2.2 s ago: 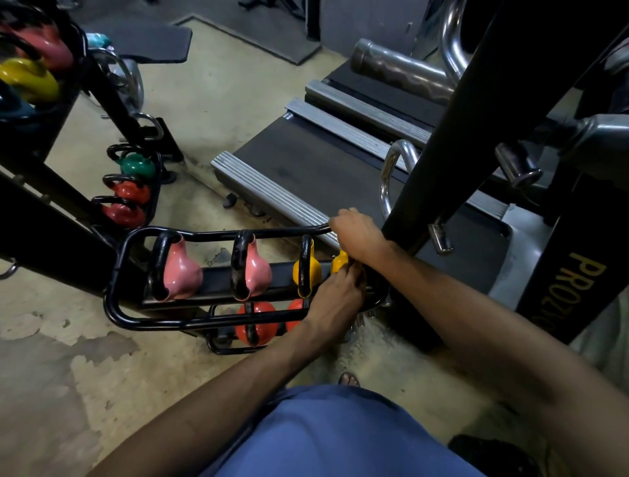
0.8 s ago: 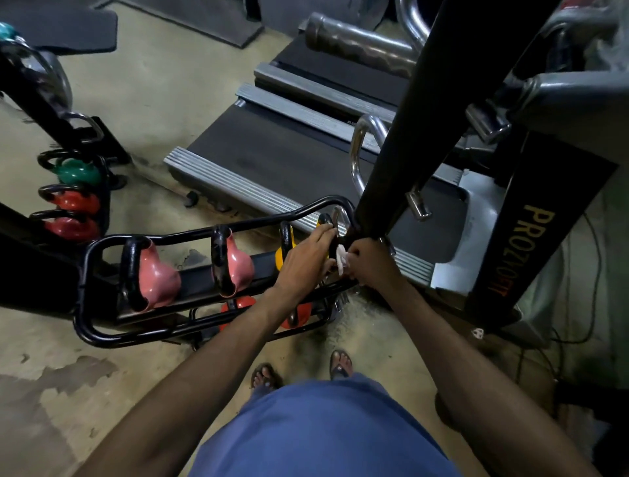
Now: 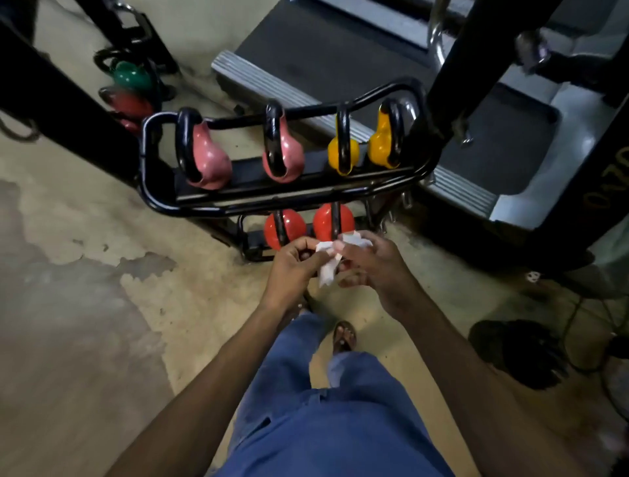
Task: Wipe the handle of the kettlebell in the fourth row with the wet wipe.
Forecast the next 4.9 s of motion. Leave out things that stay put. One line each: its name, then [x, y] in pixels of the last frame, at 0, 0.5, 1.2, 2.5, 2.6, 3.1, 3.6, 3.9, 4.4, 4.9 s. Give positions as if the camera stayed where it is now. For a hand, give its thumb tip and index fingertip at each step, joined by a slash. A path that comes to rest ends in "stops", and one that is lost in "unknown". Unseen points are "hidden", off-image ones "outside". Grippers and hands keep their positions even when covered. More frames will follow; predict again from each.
white wet wipe: [334, 256] [280, 310] [281, 280] [275, 196] [273, 199] [272, 200] [271, 201] [287, 206] [269, 206] hidden
left hand: [330, 252]/[329, 255] [280, 304]/[279, 300] [272, 278]/[273, 280] [289, 245]/[279, 212] [289, 246]/[279, 212] [288, 244]/[278, 211] [287, 242]/[277, 212] [287, 243]/[277, 213] [281, 250]/[280, 231] [283, 244]/[278, 226]
right hand: [338, 245]/[338, 247] [284, 301]/[287, 291] [291, 277]/[290, 277] [279, 198]/[278, 199] [277, 196]/[278, 200] [268, 202]/[273, 205] [275, 198]/[275, 201] [287, 207]/[282, 209] [270, 201]/[270, 206] [266, 212]/[272, 213]

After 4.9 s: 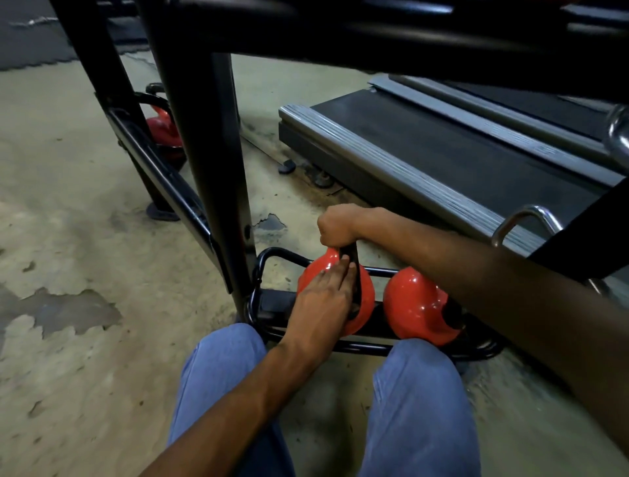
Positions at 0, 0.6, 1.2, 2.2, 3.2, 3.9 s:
white wet wipe: hidden hidden [331, 249] [339, 270] [351, 239] hidden
left hand: [350, 299]/[352, 256] [350, 315]/[347, 270] [349, 308]/[348, 263] [342, 336]/[351, 291] [335, 348]/[355, 306] [333, 357]/[350, 313]
right hand: [325, 236]/[334, 241] [328, 235]/[337, 238] [351, 247]/[335, 249] [343, 264]/[336, 269] [354, 252]/[341, 249] [333, 267]/[340, 268]

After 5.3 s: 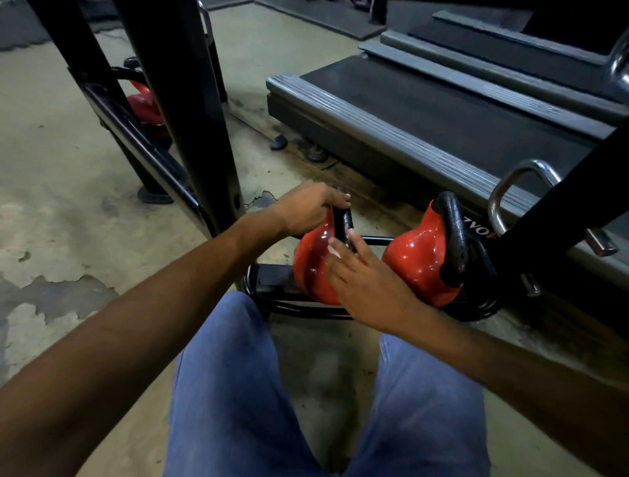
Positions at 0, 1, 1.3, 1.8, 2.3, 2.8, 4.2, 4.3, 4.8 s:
white wet wipe: [333, 250] [355, 237] [356, 255] [356, 247] [350, 257] [332, 267] [358, 249] [359, 257] [359, 245]
left hand: [320, 205]/[348, 199] [314, 212]/[347, 201] [317, 213]/[349, 201] [333, 212]/[350, 204] [346, 226]/[351, 202] [325, 213]/[350, 200] [334, 276]/[356, 247] [330, 296]/[354, 258] [339, 316]/[356, 275]
right hand: [342, 285]/[333, 265] [359, 246]/[342, 249] [355, 244]/[341, 253] [359, 245]/[344, 244] [353, 273]/[362, 248] [354, 285]/[332, 277] [352, 240]/[337, 243] [355, 246]/[343, 251] [363, 250]/[352, 243]

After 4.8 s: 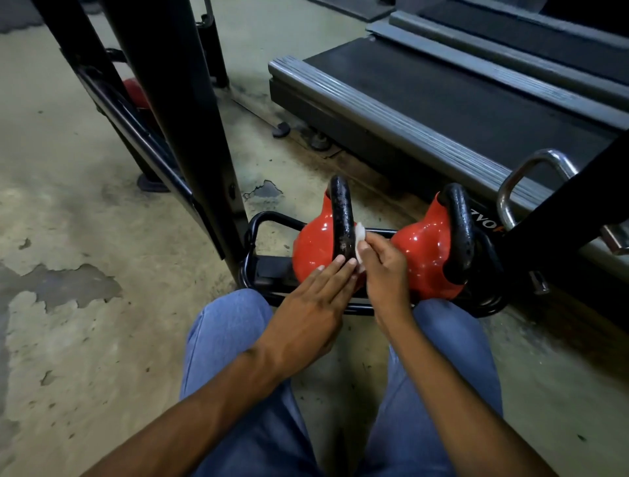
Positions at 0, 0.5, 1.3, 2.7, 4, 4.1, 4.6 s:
white wet wipe: [360, 239] [328, 253] [327, 215] [406, 180] [459, 183] [455, 182] [458, 187]
left hand: [337, 313]/[355, 271] [335, 320]/[351, 276] [338, 275]/[355, 239] [415, 266]/[416, 227] [468, 270]/[473, 217] [467, 269]/[471, 218] [470, 261]/[484, 217]
right hand: [364, 244]/[351, 237] [318, 240]/[332, 240] [348, 210]/[332, 212] [409, 178]/[398, 177] [466, 187]/[462, 194] [463, 186]/[457, 195] [445, 191]/[444, 197]

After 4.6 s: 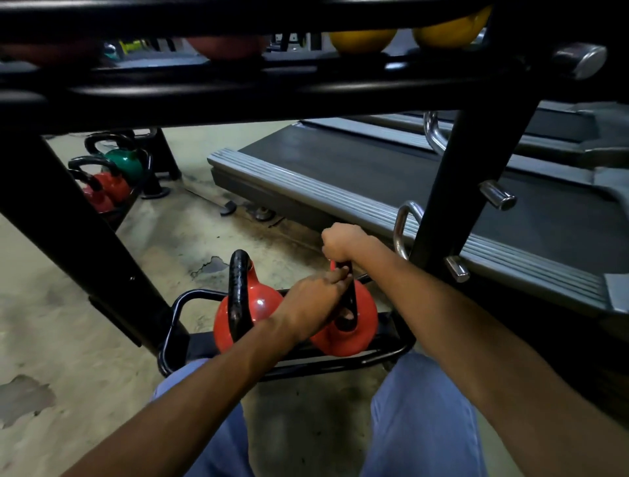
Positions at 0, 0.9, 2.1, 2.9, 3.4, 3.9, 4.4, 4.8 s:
white wet wipe: [344, 242] [352, 247] [333, 267] [330, 254] [342, 262] [354, 270] [328, 264] [349, 251]
left hand: [347, 308]/[353, 267] [349, 310]/[351, 274] [340, 321]/[349, 285] [339, 338]/[349, 295] [344, 341]/[350, 295] [343, 333]/[349, 292] [342, 330]/[349, 290] [337, 368]/[349, 320]
right hand: [328, 248]/[331, 253] [351, 251]/[349, 255] [346, 268]/[334, 269] [333, 246]/[329, 250] [334, 281]/[342, 278] [356, 281]/[347, 283] [349, 254]/[331, 258] [348, 259]/[340, 254]

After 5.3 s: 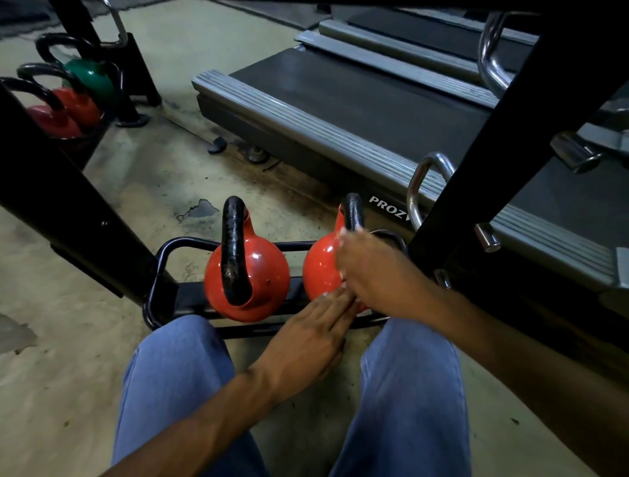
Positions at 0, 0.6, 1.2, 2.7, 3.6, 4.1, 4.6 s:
white wet wipe: [343, 233] [352, 247] [339, 253] hidden [364, 290] [370, 246] [367, 258]
left hand: [335, 340]/[355, 298] [319, 255]/[341, 231] [345, 224]/[365, 216] [343, 218]/[367, 210] [360, 242]/[365, 212] [363, 261]/[364, 214] [347, 329]/[364, 290]
right hand: [346, 270]/[344, 270] [364, 258]/[358, 237] [362, 236]/[347, 243] [351, 295]/[345, 269] [371, 293]/[368, 292] [371, 261]/[360, 261] [366, 270]/[354, 266]

